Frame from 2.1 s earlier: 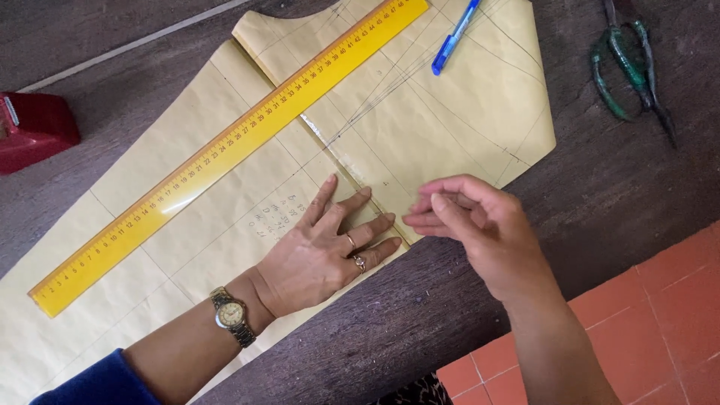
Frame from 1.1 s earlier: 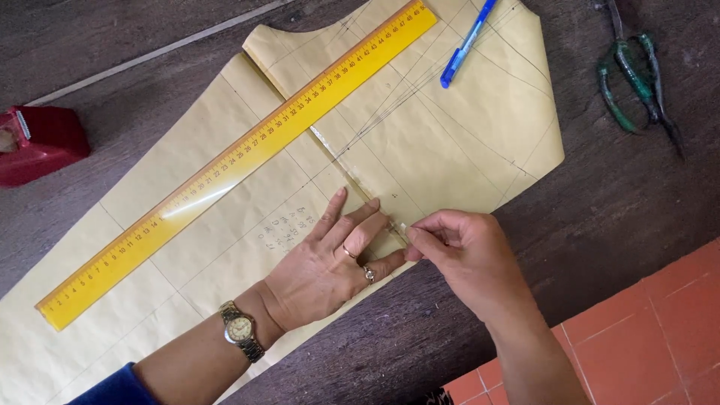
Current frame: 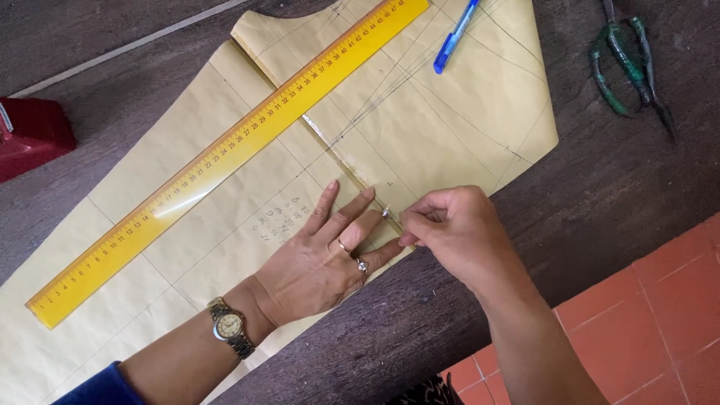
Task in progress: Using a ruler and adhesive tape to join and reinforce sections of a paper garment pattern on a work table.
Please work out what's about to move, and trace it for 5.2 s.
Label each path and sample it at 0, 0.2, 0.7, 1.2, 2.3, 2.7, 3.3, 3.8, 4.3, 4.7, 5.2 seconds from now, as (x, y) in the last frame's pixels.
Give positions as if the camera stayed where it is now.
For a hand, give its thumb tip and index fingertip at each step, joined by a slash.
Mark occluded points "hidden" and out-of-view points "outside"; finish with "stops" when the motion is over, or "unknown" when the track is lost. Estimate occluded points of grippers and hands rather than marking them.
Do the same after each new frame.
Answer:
piece of clear adhesive tape: (388, 214) (389, 213) (394, 214) (394, 221) (395, 223) (398, 230) hidden hidden hidden hidden hidden
left hand: (372, 266)/(410, 240) (375, 265)/(411, 241) (374, 266)/(410, 241) (374, 274)/(409, 243) (391, 245)/(388, 226) (393, 247)/(393, 223) (391, 247)/(401, 219) (394, 250)/(400, 217) (395, 248)/(400, 218) (397, 263)/(405, 221) (395, 263)/(413, 225)
right hand: (405, 219)/(398, 233) (406, 221)/(396, 231) (408, 223)/(395, 234) (402, 222)/(394, 237) (404, 226)/(399, 236) (405, 230)/(414, 216) (410, 230)/(408, 224) (413, 234)/(409, 226) (418, 240)/(421, 237) (456, 242)/(459, 250) (441, 252)/(423, 233)

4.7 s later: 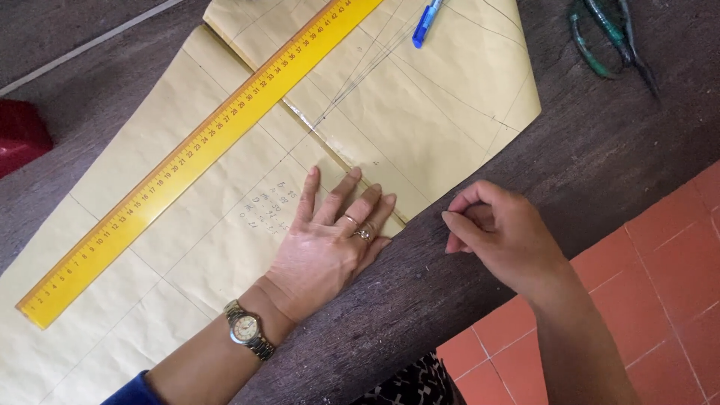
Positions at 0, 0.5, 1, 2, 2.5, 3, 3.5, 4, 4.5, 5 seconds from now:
piece of clear adhesive tape: hidden hidden hidden hidden hidden hidden hidden hidden outside (95, 70)
left hand: (388, 241)/(394, 198) (387, 241)/(402, 201) (382, 263)/(410, 219) (309, 147)/(282, 88) (286, 108)/(241, 56) (307, 122)/(244, 61) (312, 144)/(249, 65) outside outside outside
right hand: (446, 216)/(450, 224) (431, 226)/(412, 208) (433, 242)/(412, 227) (335, 53)/(305, 20) (250, 57)/(211, 41) (277, 71)/(239, 42) (294, 58)/(267, 28) outside outside (100, 68)/(100, 66)

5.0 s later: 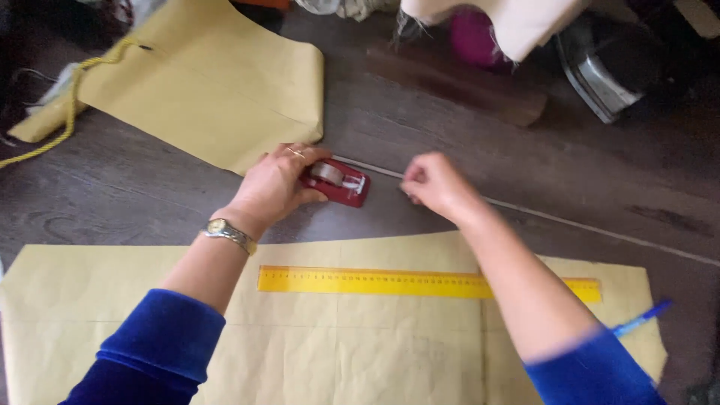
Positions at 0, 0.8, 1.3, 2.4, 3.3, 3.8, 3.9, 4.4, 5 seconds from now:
piece of clear adhesive tape: (401, 186) (510, 380) outside outside outside stops
left hand: (323, 201)/(327, 156) outside outside outside stops
right hand: (404, 188)/(403, 185) (531, 396)/(511, 359) outside outside outside outside outside outside outside

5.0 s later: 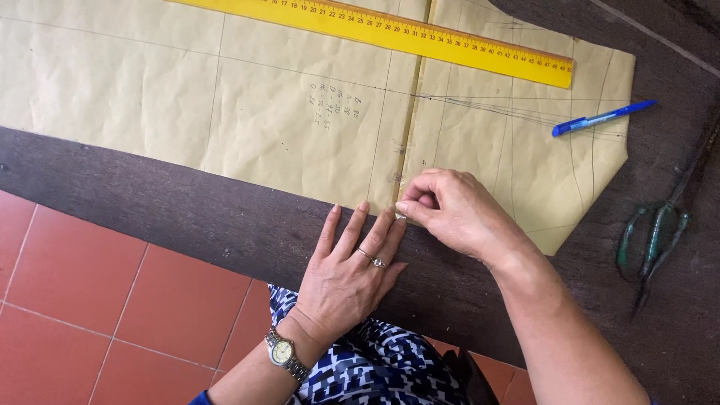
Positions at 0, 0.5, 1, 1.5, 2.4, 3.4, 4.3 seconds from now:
yellow plastic ruler: (352, 23) (352, 23) (352, 23) (352, 23) (352, 23) (340, 64) (328, 64)
left hand: (407, 264)/(405, 219) (408, 264)/(407, 218) (405, 264)/(406, 218) (403, 262)/(406, 218) (425, 272)/(434, 194) (423, 206)/(450, 154) (417, 32)/outside
right hand: (400, 206)/(404, 215) (399, 208)/(408, 216) (400, 209)/(408, 214) (396, 210)/(441, 210) (470, 81)/(472, 92) (434, 122)/(446, 76) (435, 19)/outside

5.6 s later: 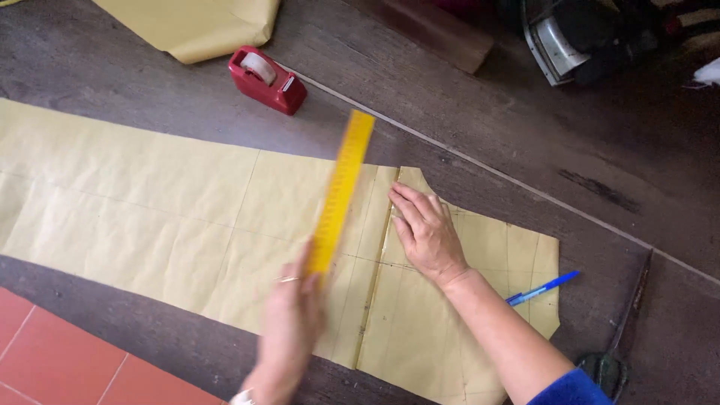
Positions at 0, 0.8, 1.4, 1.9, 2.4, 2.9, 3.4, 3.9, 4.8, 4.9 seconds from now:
yellow plastic ruler: (318, 264) (349, 255) (344, 262) stops
piece of clear adhesive tape: hidden hidden hidden (309, 90) (351, 96) (429, 244) (429, 267) (490, 233) (418, 223) (415, 218)
left hand: (316, 281)/(310, 243) (352, 274)/(352, 248) (278, 120)/(214, 41) (292, 107)/(239, 45) (285, 112)/(236, 44) (422, 250)/(413, 215) (430, 267)/(422, 272) (369, 290)/(362, 279) (393, 290)/(390, 252) (394, 290)/(390, 251)
right hand: (394, 218)/(390, 192) (405, 126)/(399, 118) (275, 70)/(288, 73) (324, 99)/(334, 101) (356, 102)/(361, 102) (431, 250)/(451, 250) (452, 257)/(429, 233) (493, 237)/(491, 235) (417, 218)/(422, 220) (413, 213)/(421, 213)

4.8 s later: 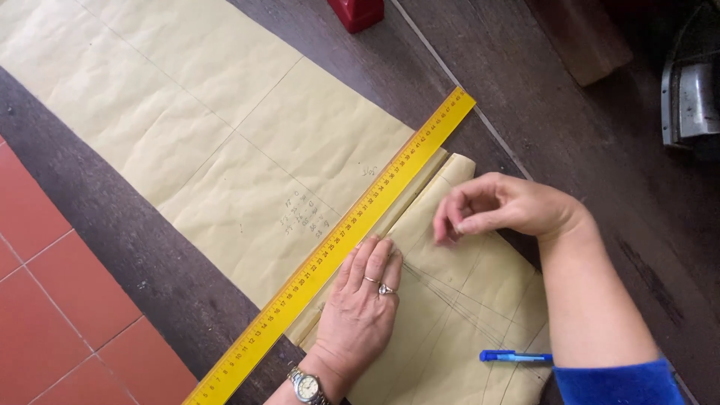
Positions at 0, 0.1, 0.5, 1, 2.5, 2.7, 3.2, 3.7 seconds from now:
piece of clear adhesive tape: (454, 234) (451, 227) (460, 211) (458, 221) (407, 213) stops
left hand: (383, 293)/(399, 250) (384, 293)/(400, 249) (388, 291)/(402, 251) (420, 258)/(412, 209) (386, 239)/(379, 256) (387, 235)/(382, 251) (392, 238)/(388, 248) (388, 234)/(385, 247)
right hand: (457, 229)/(461, 233) (453, 221)/(462, 225) (461, 203)/(464, 210) (462, 216)/(462, 222) (420, 199)/(428, 204) (421, 195)/(428, 200) (431, 192)/(433, 195) (424, 195)/(428, 197)

